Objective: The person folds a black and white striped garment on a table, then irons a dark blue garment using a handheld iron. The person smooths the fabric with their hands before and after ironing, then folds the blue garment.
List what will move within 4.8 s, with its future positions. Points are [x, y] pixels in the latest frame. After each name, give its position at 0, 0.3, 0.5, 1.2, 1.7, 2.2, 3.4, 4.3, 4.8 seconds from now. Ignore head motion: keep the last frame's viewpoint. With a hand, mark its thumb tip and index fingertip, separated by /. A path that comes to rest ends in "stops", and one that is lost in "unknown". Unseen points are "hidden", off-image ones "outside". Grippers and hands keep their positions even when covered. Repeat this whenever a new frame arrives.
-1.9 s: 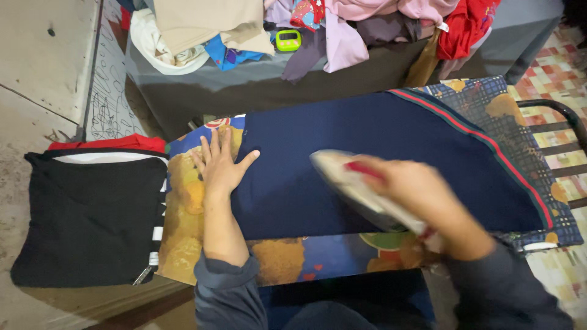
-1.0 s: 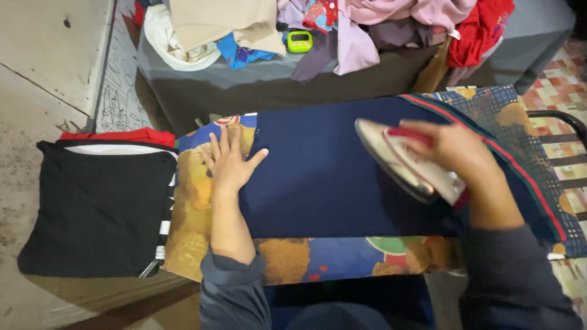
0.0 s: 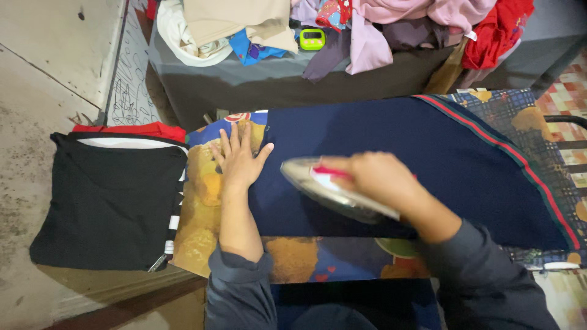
red and white iron: [338, 187] [353, 134] [345, 147] [425, 141] [379, 164] [311, 157] [480, 185] [329, 207] [322, 142]
left hand: [272, 147]/[245, 123] [272, 145]/[246, 123] [271, 146]/[246, 123] [271, 145]/[246, 123] [266, 139]/[247, 123] [262, 137]/[247, 125] [277, 150]/[244, 122] [269, 144]/[245, 123] [264, 140]/[247, 124]
right hand: [337, 180]/[323, 162] [343, 120]/[341, 101] [338, 138]/[327, 121] [418, 126]/[421, 104] [374, 152]/[368, 132] [290, 143]/[289, 132] [480, 170]/[484, 146] [326, 206]/[312, 183] [309, 128]/[306, 113]

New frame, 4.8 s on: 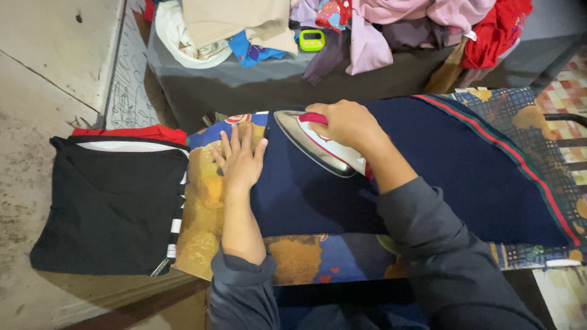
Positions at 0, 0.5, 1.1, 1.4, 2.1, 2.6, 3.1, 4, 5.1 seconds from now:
red and white iron: [323, 143] [332, 214] [418, 129] [376, 165] [315, 146] [336, 202] [448, 144] [343, 203] [427, 139]
left hand: [265, 142]/[247, 126] [277, 151]/[245, 124] [276, 151]/[244, 125] [273, 149]/[244, 125] [267, 143]/[244, 126] [276, 150]/[244, 125] [277, 151]/[244, 124] [279, 152]/[246, 124] [267, 147]/[243, 125]
right hand: [310, 130]/[307, 114] [326, 220]/[309, 196] [408, 109]/[413, 93] [374, 159]/[363, 140] [301, 134]/[299, 119] [328, 201]/[315, 182] [440, 125]/[446, 109] [336, 204]/[326, 182] [423, 123]/[422, 103]

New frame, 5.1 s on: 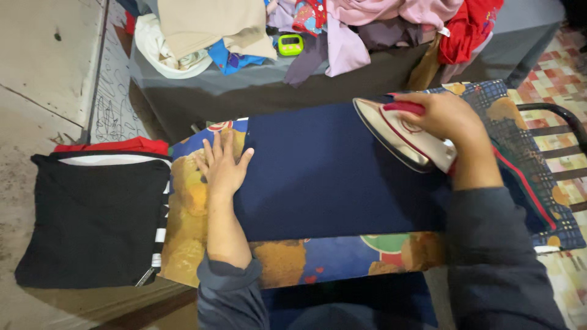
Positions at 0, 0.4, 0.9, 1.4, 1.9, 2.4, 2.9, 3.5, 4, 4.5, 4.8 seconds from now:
red and white iron: [406, 134] [332, 168] [313, 193] [340, 138] [290, 156] [333, 203] [418, 146] [306, 162] [324, 209] [398, 136] [353, 151]
left hand: [252, 151]/[228, 131] [251, 151]/[228, 131] [251, 151]/[229, 133] [250, 150]/[229, 133] [237, 144]/[230, 134] [257, 154]/[227, 131] [248, 151]/[229, 132] [246, 147]/[229, 134] [258, 155]/[228, 133] [249, 151]/[230, 133] [257, 148]/[241, 124]
right hand: [400, 119]/[399, 100] [329, 164]/[314, 148] [309, 186]/[294, 170] [331, 125]/[328, 108] [276, 146]/[272, 132] [332, 198]/[320, 177] [411, 131]/[410, 112] [300, 158]/[287, 140] [325, 211]/[308, 191] [389, 126]/[391, 103] [346, 143]/[342, 122]

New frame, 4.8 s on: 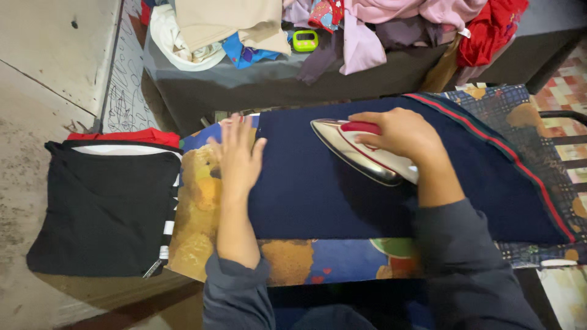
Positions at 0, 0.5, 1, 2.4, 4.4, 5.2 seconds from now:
red and white iron: [365, 150] [395, 174] outside outside [574, 169] [329, 133]
navy garment with red and green trim: [390, 176] [390, 176] [390, 176] [385, 199] [380, 202] [380, 202]
left hand: [266, 144]/[251, 119] [300, 161]/[289, 134] [300, 166]/[289, 138] [309, 205]/[293, 173] [284, 138]/[275, 118] [278, 133]/[273, 114]
right hand: [358, 142]/[354, 121] [388, 165]/[385, 140] outside [497, 194]/[499, 178] [551, 193]/[562, 153] [325, 120]/[327, 98]

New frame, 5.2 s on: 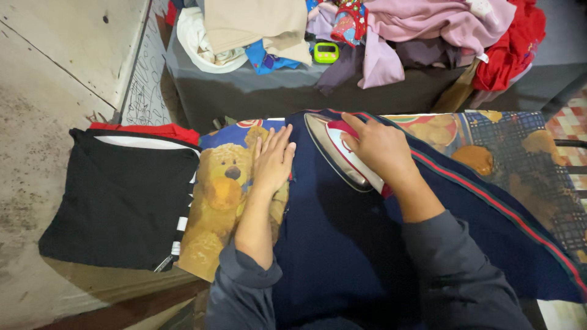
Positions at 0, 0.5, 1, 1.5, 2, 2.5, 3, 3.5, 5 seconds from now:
red and white iron: [347, 152] [356, 208] [351, 202] [393, 174] [349, 219] [396, 170] [346, 182] [335, 172] [353, 240]
right hand: [343, 139]/[346, 117] [357, 206]/[343, 179] [356, 197]/[343, 173] [389, 166]/[385, 140] [355, 229]/[333, 205] [392, 164]/[389, 139] [344, 174]/[339, 150] [332, 158]/[332, 136] [360, 243]/[346, 212]

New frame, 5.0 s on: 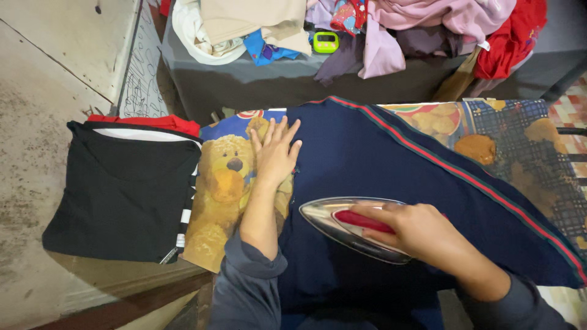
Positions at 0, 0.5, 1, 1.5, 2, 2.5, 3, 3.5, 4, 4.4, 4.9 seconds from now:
red and white iron: [360, 227] [344, 146] [454, 191] outside outside outside stops
navy garment with red and green trim: [394, 202] [394, 202] [394, 202] [394, 202] [394, 202] [394, 202] [393, 209] [410, 172] [388, 141] [379, 171] [377, 168]
left hand: [299, 142]/[296, 120] [300, 141]/[293, 120] [301, 144]/[293, 121] [300, 143]/[298, 121] [300, 145]/[297, 122] [296, 143]/[286, 119] [302, 209]/[288, 186] [268, 103]/[255, 115] [268, 208]/[263, 200] [256, 145]/[246, 124] [271, 145]/[271, 126]
right hand: [365, 231]/[351, 200] [337, 132]/[341, 112] [434, 188]/[440, 161] outside outside [575, 165]/outside [493, 213]/[510, 199] [550, 155]/[547, 145] [515, 201]/[510, 182] [489, 140]/[495, 123] [465, 132]/[481, 118]

